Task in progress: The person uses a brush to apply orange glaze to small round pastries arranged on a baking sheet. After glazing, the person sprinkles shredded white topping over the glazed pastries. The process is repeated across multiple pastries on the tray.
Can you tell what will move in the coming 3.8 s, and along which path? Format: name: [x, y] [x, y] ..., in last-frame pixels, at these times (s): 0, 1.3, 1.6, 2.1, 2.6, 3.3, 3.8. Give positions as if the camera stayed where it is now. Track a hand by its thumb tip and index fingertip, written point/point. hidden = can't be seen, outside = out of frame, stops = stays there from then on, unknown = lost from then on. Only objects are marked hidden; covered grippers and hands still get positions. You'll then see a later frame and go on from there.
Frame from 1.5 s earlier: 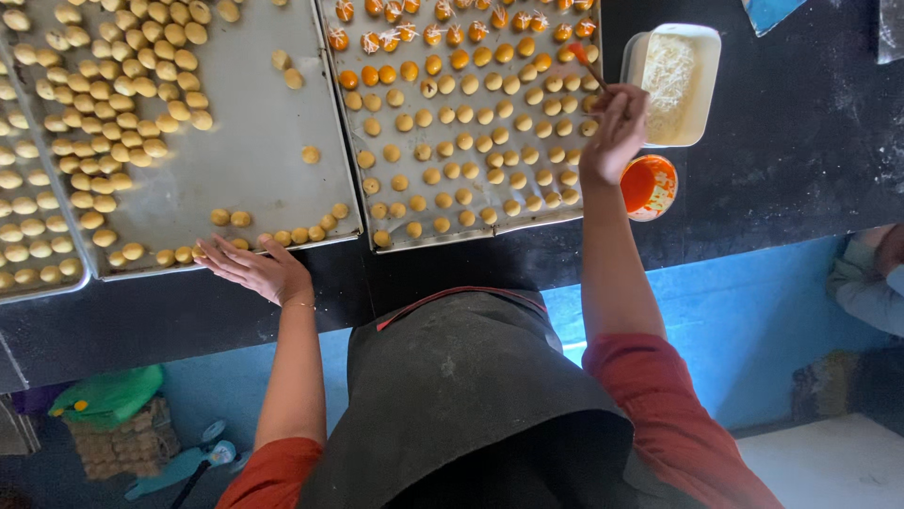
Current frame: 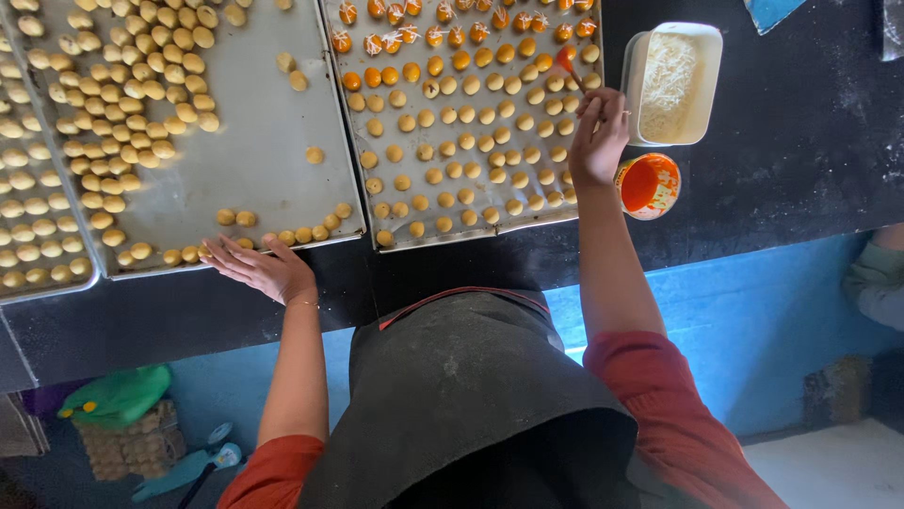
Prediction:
small orange pastry brush: [576, 78] [660, 198] [665, 196] [644, 80] [620, 78] [622, 64] [602, 79]
right hand: [602, 100]/[587, 98] [693, 205]/[673, 213] [732, 235]/[705, 227] [702, 116]/[689, 108] [658, 95]/[637, 99] [653, 77]/[634, 80] [623, 102]/[614, 98]

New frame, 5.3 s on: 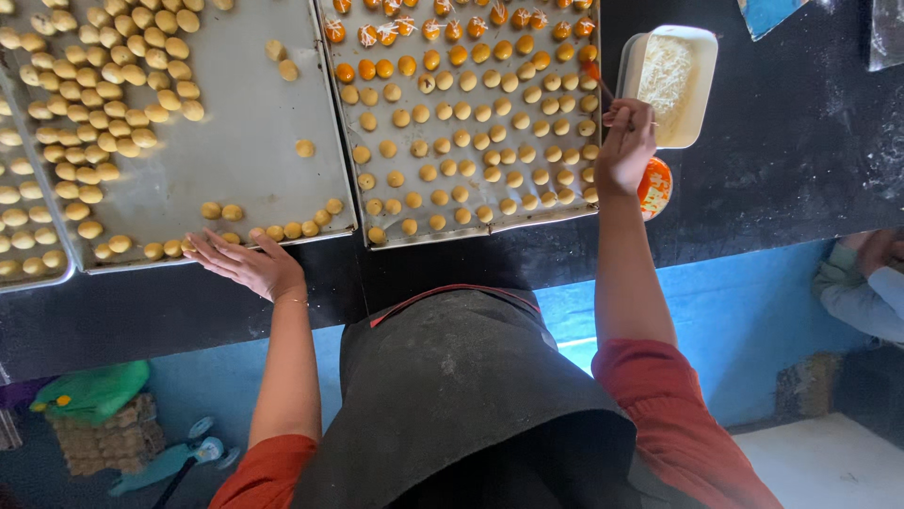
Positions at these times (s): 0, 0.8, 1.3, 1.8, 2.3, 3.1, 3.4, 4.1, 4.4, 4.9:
small orange pastry brush: [603, 86] [680, 186] [634, 202] stops
right hand: [630, 109]/[614, 108] [714, 219]/[683, 229] [672, 209]/[672, 212] [659, 95]/[659, 94] [672, 98]/[666, 94] [661, 96]/[658, 92] [673, 89]/[675, 85] [619, 48]/[624, 46] [596, 62]/[598, 56] [616, 39]/[616, 34]

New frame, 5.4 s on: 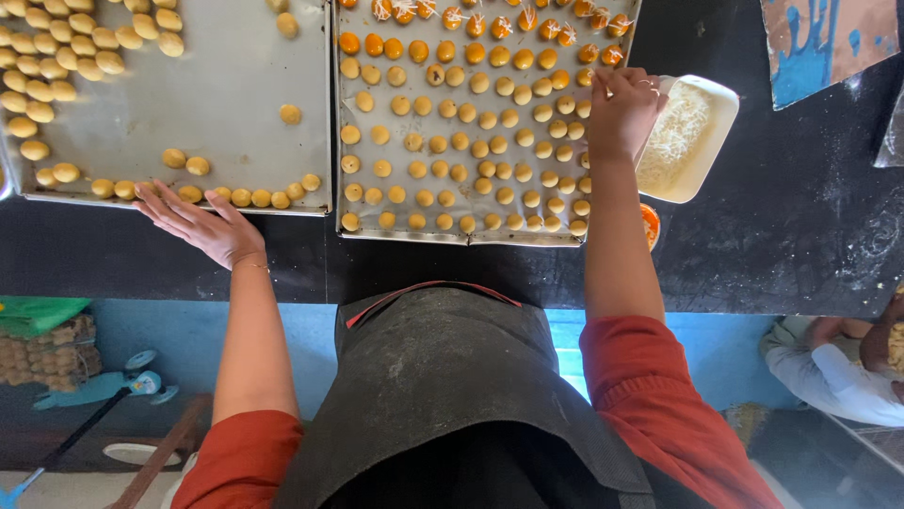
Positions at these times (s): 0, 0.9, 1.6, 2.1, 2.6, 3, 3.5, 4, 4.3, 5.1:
right hand: [596, 78]/[598, 70] [686, 150]/[691, 140] [690, 126]/[695, 123] [569, 79]/[571, 79] [610, 82]/[613, 75] [695, 144]/[697, 139] [698, 138]/[699, 133] [567, 59]/[570, 61] [560, 61]/[559, 56] [532, 60]/[533, 55]

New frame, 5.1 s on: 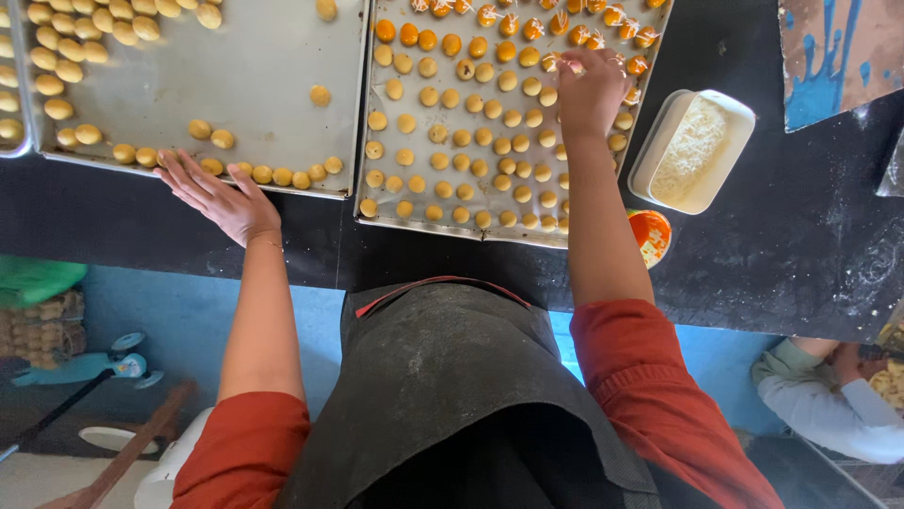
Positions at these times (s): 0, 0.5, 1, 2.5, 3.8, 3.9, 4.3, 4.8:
right hand: [559, 64]/[561, 59] [718, 145]/[718, 144] [706, 169]/[705, 160] [550, 42]/[549, 43] [488, 42]/[485, 42] [481, 47]/[481, 41] [559, 31]/[560, 26] [542, 45]/[541, 40]

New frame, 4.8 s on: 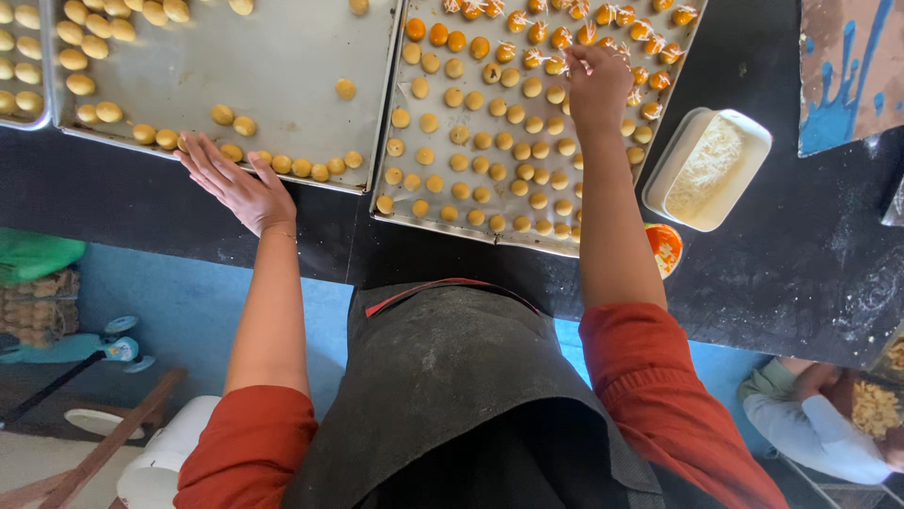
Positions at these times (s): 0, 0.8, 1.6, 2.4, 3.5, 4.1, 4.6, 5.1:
right hand: [568, 54]/[568, 49] [654, 92]/[651, 72] [702, 160]/[707, 156] [529, 57]/[533, 58] [484, 25]/[486, 20] [470, 35]/[469, 34] [450, 30]/[449, 29] [446, 17]/[445, 15]

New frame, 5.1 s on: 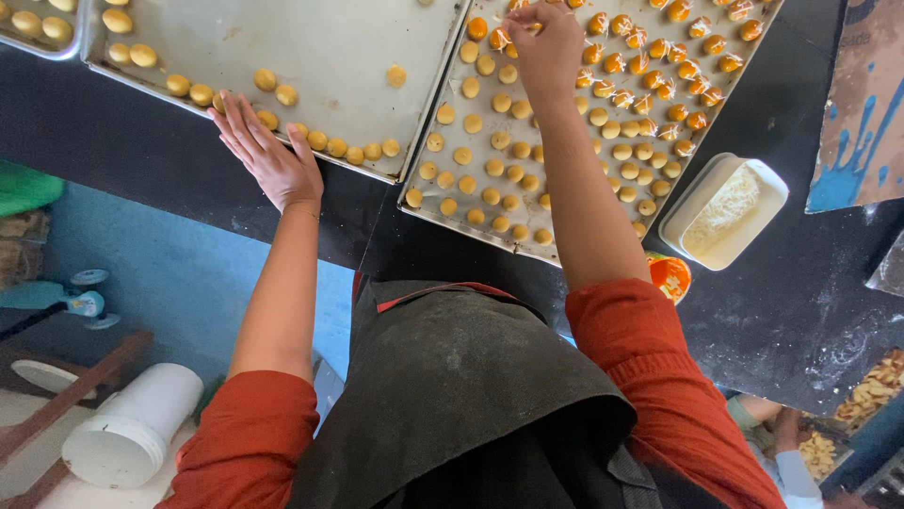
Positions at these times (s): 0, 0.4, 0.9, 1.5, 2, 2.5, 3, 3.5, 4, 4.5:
right hand: [509, 22]/[508, 19] [490, 26]/[490, 22] [540, 47]/[540, 41] [507, 30]/[500, 34] [618, 29]/[609, 15] [744, 203]/[748, 196] [780, 197]/[776, 194] [547, 51]/[545, 51] [522, 44]/[527, 42] [696, 135]/[707, 91]

